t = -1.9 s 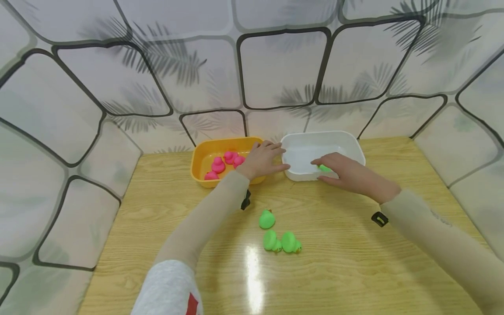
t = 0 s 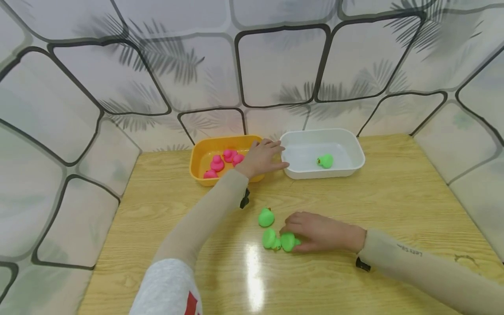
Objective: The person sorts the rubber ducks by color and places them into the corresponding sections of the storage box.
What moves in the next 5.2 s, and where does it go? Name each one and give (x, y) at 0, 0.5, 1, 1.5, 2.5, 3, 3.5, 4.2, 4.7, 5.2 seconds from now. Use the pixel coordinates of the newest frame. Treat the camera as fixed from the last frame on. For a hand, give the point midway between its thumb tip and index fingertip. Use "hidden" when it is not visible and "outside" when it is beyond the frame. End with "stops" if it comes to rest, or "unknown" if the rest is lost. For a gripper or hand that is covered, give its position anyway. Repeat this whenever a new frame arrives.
green rubber duck: (289, 242) (298, 232) (312, 212) (324, 183) (315, 145) (297, 163) stops
right hand: (286, 242) (295, 232) (310, 211) (322, 184) (314, 146) (316, 150) (312, 167) (286, 210) (268, 218) (271, 221)

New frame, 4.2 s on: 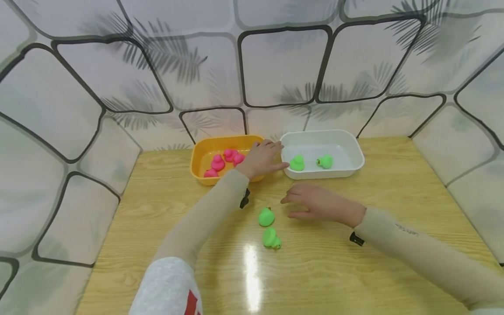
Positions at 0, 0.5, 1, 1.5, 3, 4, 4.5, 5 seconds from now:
green rubber duck: (266, 217) (266, 217) (273, 221) (281, 223) (342, 162) stops
right hand: (286, 209) (268, 217) (271, 221) (279, 223) (341, 165) (348, 151) (337, 165) (310, 198)

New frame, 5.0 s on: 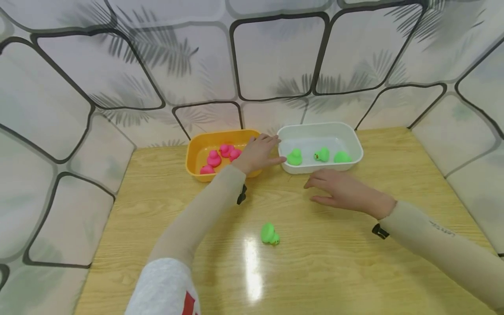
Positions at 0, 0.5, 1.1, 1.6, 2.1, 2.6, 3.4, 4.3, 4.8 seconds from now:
green rubber duck: (270, 234) (270, 234) (270, 234) (268, 239) (276, 235) (294, 220) (317, 157) (312, 131) (312, 130)
right hand: (309, 194) (284, 221) (269, 235) (267, 238) (274, 234) (293, 218) (319, 159) (313, 131) (313, 131)

